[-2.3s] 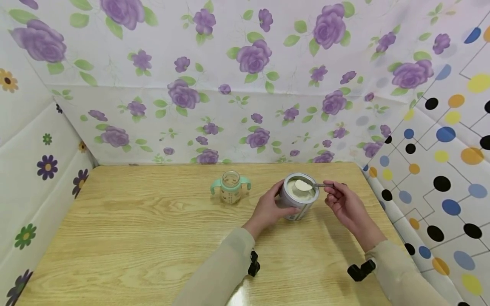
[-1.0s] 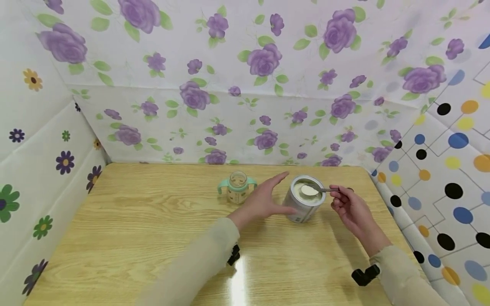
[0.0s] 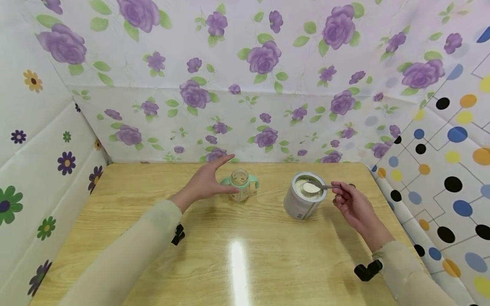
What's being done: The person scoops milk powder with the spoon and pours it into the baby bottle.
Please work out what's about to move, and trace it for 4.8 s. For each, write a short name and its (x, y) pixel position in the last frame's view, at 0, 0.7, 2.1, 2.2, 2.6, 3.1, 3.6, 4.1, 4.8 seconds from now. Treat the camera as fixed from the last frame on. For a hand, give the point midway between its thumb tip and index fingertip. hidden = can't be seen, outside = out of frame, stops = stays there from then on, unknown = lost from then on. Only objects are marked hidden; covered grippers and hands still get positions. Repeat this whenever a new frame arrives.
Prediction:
dark metal spoon with ring handle: (327, 187) (326, 188) (316, 168) (308, 165) (279, 160) (258, 166) (256, 169) (250, 173) (248, 177)
left hand: (234, 172) (236, 177) (240, 180) stops
right hand: (333, 182) (332, 183) (324, 164) (317, 160) (288, 155) (265, 159) (260, 161) (251, 166) (247, 175)

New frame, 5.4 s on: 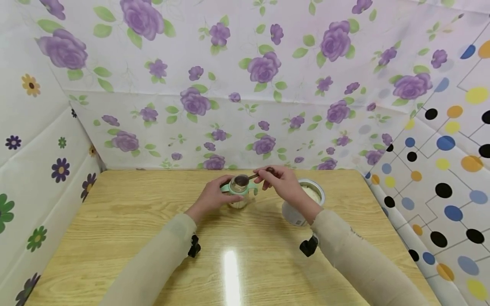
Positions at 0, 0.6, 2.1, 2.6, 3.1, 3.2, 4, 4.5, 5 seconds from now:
dark metal spoon with ring handle: (253, 176) (299, 167) (322, 191) (324, 193) (324, 193) (324, 193) (314, 190) (316, 196) (321, 195)
left hand: (239, 187) (239, 187) (259, 172) (287, 184) (294, 190) (294, 191) (299, 194) stops
right hand: (254, 171) (302, 162) (324, 187) (326, 188) (324, 189) (324, 190) (313, 187) (315, 192) (320, 192)

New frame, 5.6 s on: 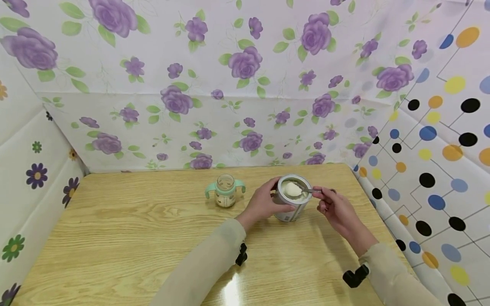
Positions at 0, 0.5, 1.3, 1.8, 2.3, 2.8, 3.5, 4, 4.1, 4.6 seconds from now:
left hand: (287, 191) (287, 191) (287, 191) (287, 191) (287, 191) (285, 189) (257, 180) (228, 176) (225, 178) (224, 183)

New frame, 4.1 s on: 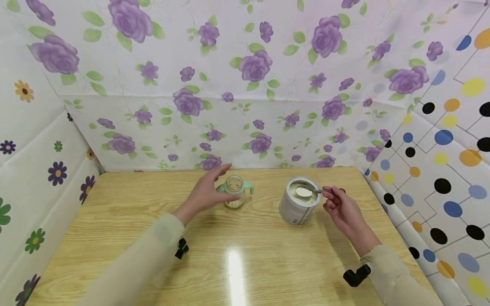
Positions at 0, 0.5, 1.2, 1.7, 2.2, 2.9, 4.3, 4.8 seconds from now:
dark metal spoon with ring handle: (319, 191) (320, 191) (319, 187) (308, 171) (269, 163) (252, 170) (244, 178) (242, 182)
right hand: (325, 186) (325, 186) (325, 182) (316, 165) (278, 156) (258, 164) (243, 174) (241, 180)

